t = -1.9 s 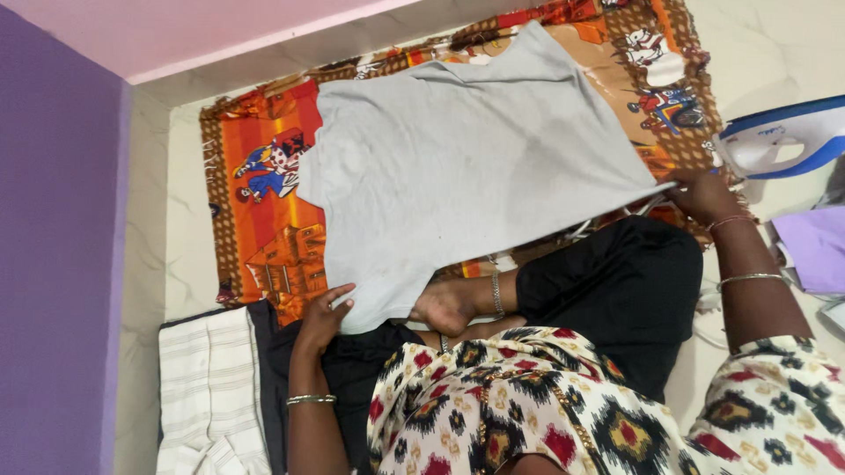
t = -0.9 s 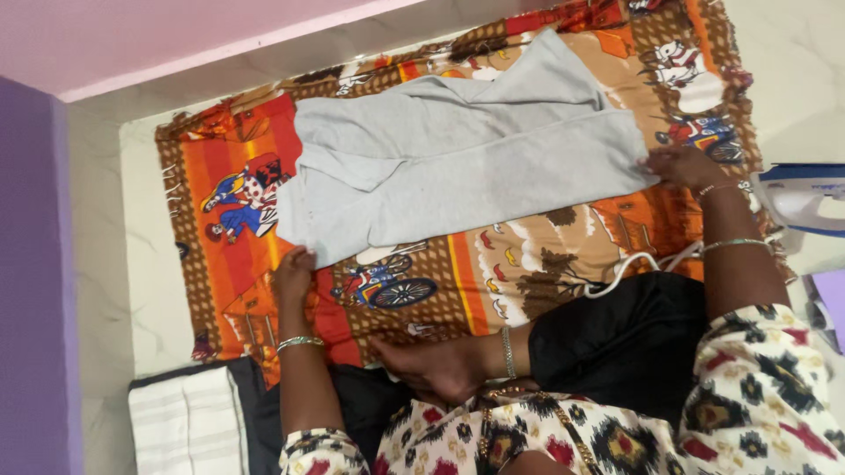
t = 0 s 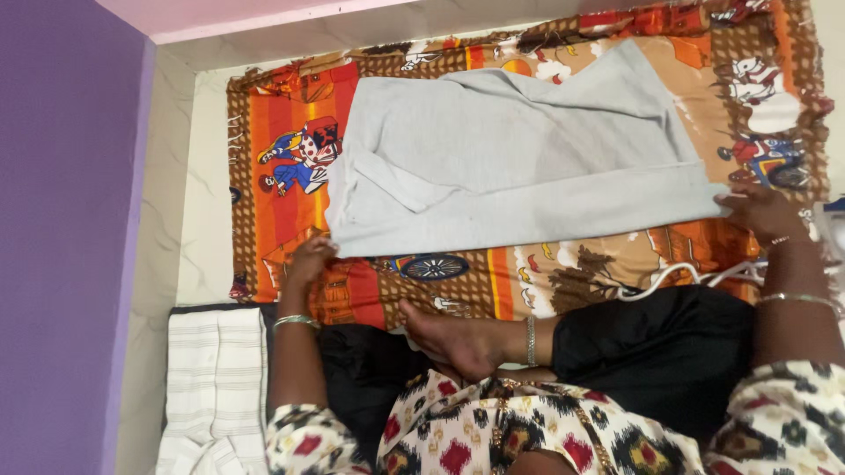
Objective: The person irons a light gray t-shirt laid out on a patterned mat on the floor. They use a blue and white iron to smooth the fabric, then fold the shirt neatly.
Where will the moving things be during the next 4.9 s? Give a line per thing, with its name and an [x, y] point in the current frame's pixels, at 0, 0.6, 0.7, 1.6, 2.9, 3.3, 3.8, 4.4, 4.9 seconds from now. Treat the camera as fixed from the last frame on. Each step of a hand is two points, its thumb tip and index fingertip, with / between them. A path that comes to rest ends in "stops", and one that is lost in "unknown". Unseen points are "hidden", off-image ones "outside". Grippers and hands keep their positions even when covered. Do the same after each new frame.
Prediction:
light gray t-shirt: [515, 158] [516, 187] [515, 192] [520, 194] [515, 189] [515, 189] [516, 186] [520, 187] [512, 178]
left hand: [337, 248]/[334, 249] [340, 277]/[332, 278] [340, 280]/[334, 282] [400, 225]/[377, 223] [374, 237]/[363, 242] [375, 244]/[360, 236] [383, 254]/[378, 243] [385, 264]/[376, 253] [421, 244]/[397, 222]
right hand: [720, 199]/[722, 182] [723, 233]/[726, 230] [720, 241]/[728, 237] [565, 257]/[565, 253] [437, 251]/[439, 241] [453, 250]/[450, 244] [442, 266]/[438, 254] [454, 271]/[445, 263] [429, 259]/[440, 222]

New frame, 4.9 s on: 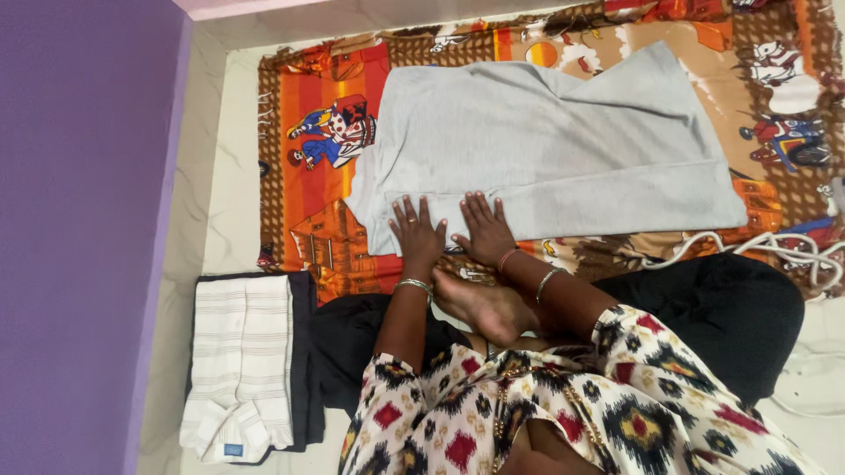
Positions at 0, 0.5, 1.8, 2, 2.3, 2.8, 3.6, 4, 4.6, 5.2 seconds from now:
light gray t-shirt: [541, 152] [541, 152] [525, 160] [526, 159] [525, 154] [536, 144] [536, 142] [538, 140] [550, 132] [560, 132]
left hand: [444, 222]/[421, 200] [450, 223]/[416, 197] [570, 244]/[570, 199] [566, 243]/[566, 199] [565, 236]/[559, 196] [407, 79]/[403, 74] [389, 77]/[385, 74] [375, 74]/[376, 80] [412, 166]/[415, 161] [412, 95]/[409, 85]
right hand: [453, 236]/[463, 201] [464, 233]/[479, 196] [686, 151]/[705, 149] [701, 140]/[710, 143] [691, 110]/[700, 106] [662, 67]/[653, 53] [729, 24]/[726, 13] [696, 32]/[712, 6] [580, 191]/[563, 171] [558, 258]/[544, 249]

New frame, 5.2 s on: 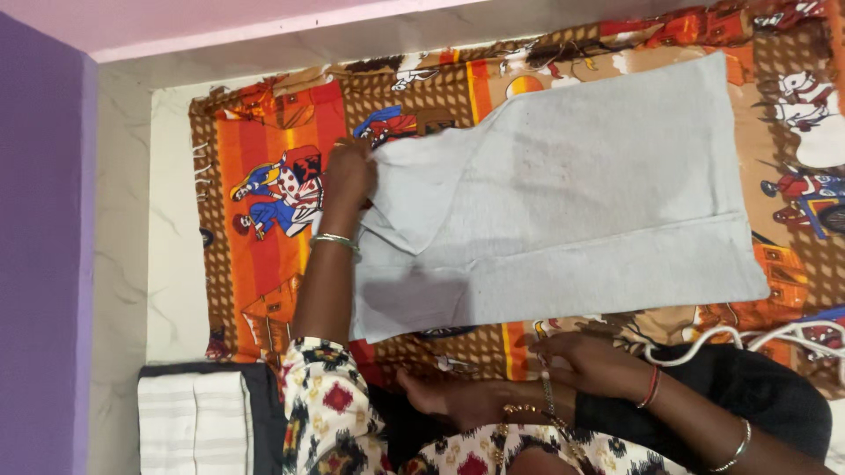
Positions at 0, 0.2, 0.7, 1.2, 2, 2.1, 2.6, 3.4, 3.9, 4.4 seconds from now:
left hand: [372, 161]/[367, 149] [341, 119]/[337, 113] [352, 118]/[321, 118] [348, 65]/[338, 66] [310, 73]/[301, 58] [296, 103]/[295, 105] [316, 177]/[312, 188] [360, 140]/[340, 136] [352, 92]/[333, 93] [375, 72]/[360, 49]
right hand: [547, 373]/[531, 352] [551, 378]/[533, 357] [554, 383]/[539, 365] [553, 388]/[540, 372] [549, 388]/[534, 372] [548, 388]/[534, 370] [550, 378]/[533, 358] [553, 386]/[537, 371] stops

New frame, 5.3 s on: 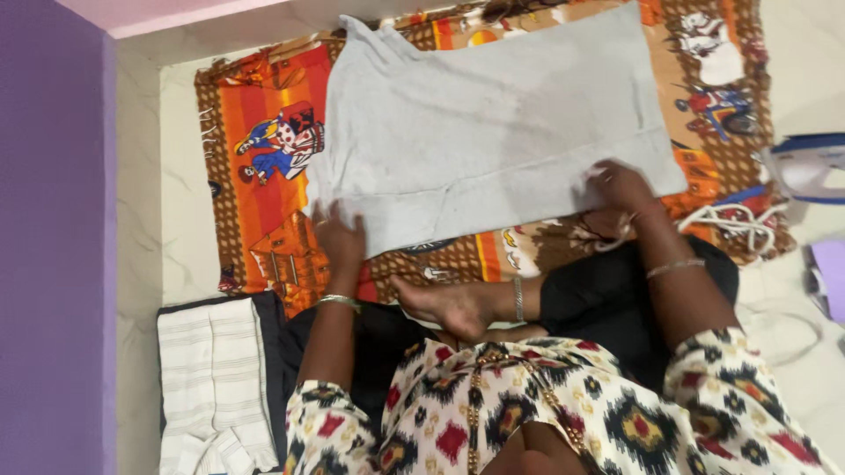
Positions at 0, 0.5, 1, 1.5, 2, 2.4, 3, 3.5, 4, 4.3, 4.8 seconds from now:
light gray t-shirt: [495, 139] [480, 145] [475, 140] [480, 138] [488, 126] stops
blue and white iron: [812, 169] [812, 169] [812, 169] [812, 169] [812, 169] [812, 169] [842, 144] [645, 115] [450, 166] [446, 162] [443, 150]
left hand: [359, 217]/[335, 204] [406, 227]/[394, 207] [441, 223]/[407, 194] [444, 222]/[408, 191] [444, 224]/[405, 189] [445, 222]/[406, 186] [448, 217]/[409, 181] [412, 225]/[392, 203] [405, 225]/[391, 216] [407, 224]/[392, 213] [438, 210]/[419, 179]
right hand: [590, 176]/[595, 168] [650, 166]/[672, 164] [650, 166]/[665, 155] [664, 162]/[674, 159] [740, 172]/[746, 174] [799, 189]/outside outside [662, 105]/[682, 78] [432, 171]/[444, 147] [427, 160]/[442, 139] [419, 141]/[440, 125]

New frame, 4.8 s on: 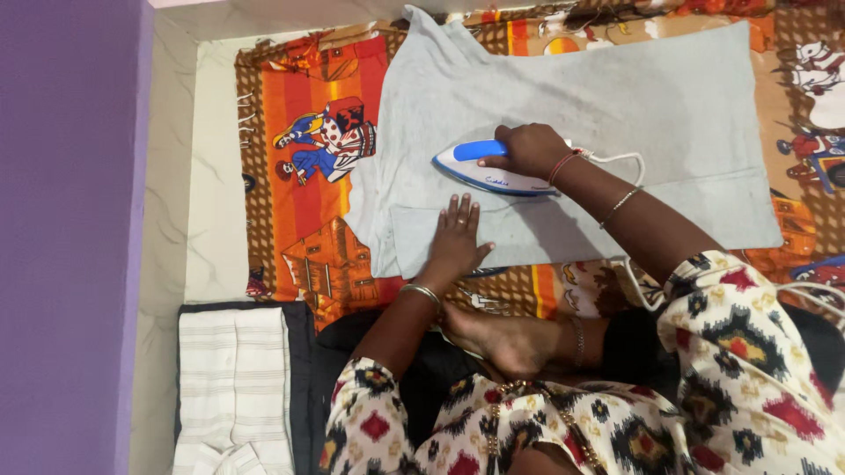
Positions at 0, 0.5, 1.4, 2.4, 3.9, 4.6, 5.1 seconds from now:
blue and white iron: [498, 168] [503, 169] [484, 163] [441, 149] [427, 129] [437, 127] [462, 123]
left hand: [491, 239]/[472, 202] [446, 213]/[417, 185] [367, 156]/[367, 155] [375, 163]/[361, 146] [381, 168]/[371, 152] [377, 168]/[379, 152] [378, 170]/[372, 151]
right hand: [482, 165]/[506, 147] [488, 174]/[500, 151] [472, 170]/[479, 147] [423, 156]/[434, 134] [403, 116]/[427, 102] [415, 119]/[438, 103] [443, 117]/[465, 102]

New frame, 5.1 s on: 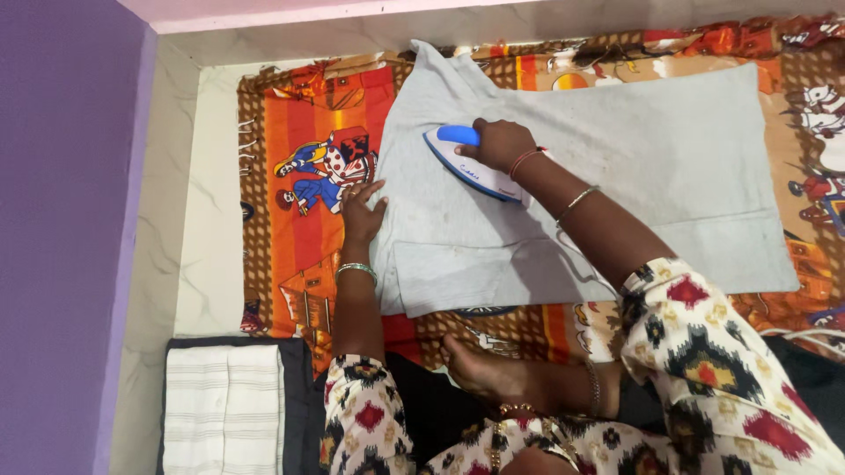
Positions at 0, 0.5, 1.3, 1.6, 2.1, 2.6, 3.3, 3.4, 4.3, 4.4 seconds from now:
light gray t-shirt: [574, 194] [574, 194] [574, 194] [569, 194] [570, 192] [565, 193] [529, 211] [528, 213] [536, 212] [536, 210]
blue and white iron: [475, 161] [504, 173] [530, 172] [530, 172] [530, 172] [528, 168] [528, 158] stops
left hand: [387, 201]/[382, 182] [427, 184]/[415, 162] [475, 178]/[450, 151] stops
right hand: [457, 154]/[479, 140] [490, 163]/[501, 142] [534, 122]/[534, 117] [519, 110]/[524, 98] [516, 92]/[527, 91] [523, 163]/[520, 127] [725, 85]/[747, 76] [726, 86]/[745, 80] [766, 62]/[771, 48] [763, 68]/[767, 52]

